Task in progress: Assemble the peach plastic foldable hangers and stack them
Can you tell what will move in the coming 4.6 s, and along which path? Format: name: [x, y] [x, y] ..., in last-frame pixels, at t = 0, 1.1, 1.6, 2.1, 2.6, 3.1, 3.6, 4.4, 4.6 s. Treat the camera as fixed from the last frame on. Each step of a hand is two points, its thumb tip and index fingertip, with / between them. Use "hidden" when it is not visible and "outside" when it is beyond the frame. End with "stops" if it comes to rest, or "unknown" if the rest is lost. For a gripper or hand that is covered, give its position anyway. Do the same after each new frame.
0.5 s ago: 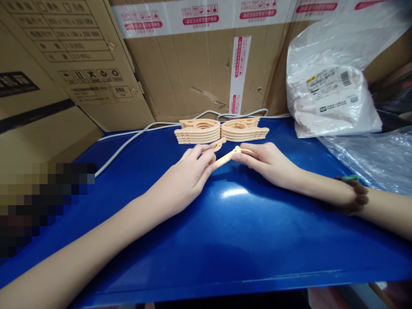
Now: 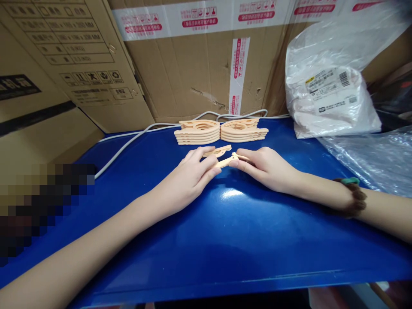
peach plastic foldable hanger: [226, 160] [226, 162] [225, 162] [226, 161] [226, 164] [227, 168] [229, 173] [230, 177] [230, 177]
left hand: [221, 169]/[221, 173] [220, 168]/[221, 171] [222, 169]/[218, 175] [222, 168]/[220, 173] [222, 169]/[221, 176] [220, 172]/[226, 169] [222, 176]/[217, 184] [223, 179]/[213, 188] [223, 181]/[213, 188]
right hand: [229, 163]/[243, 170] [228, 166]/[243, 169] [228, 165]/[244, 174] [228, 162]/[244, 174] [229, 167]/[244, 170] [230, 173]/[246, 171] [230, 178]/[250, 178] [233, 182]/[251, 182] [232, 184]/[252, 183]

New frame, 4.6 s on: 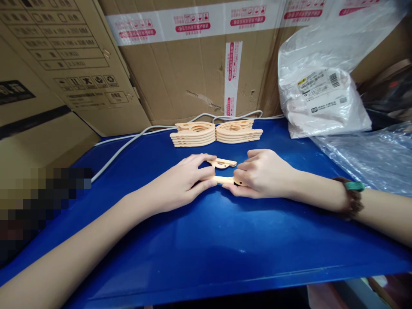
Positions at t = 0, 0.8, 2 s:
peach plastic foldable hanger: [225, 179] [221, 193] [214, 186]
left hand: [218, 182]/[209, 189] [209, 174]/[216, 168] [203, 160]/[207, 154]
right hand: [227, 185]/[247, 184] [228, 215]/[241, 199] [231, 193]/[213, 190]

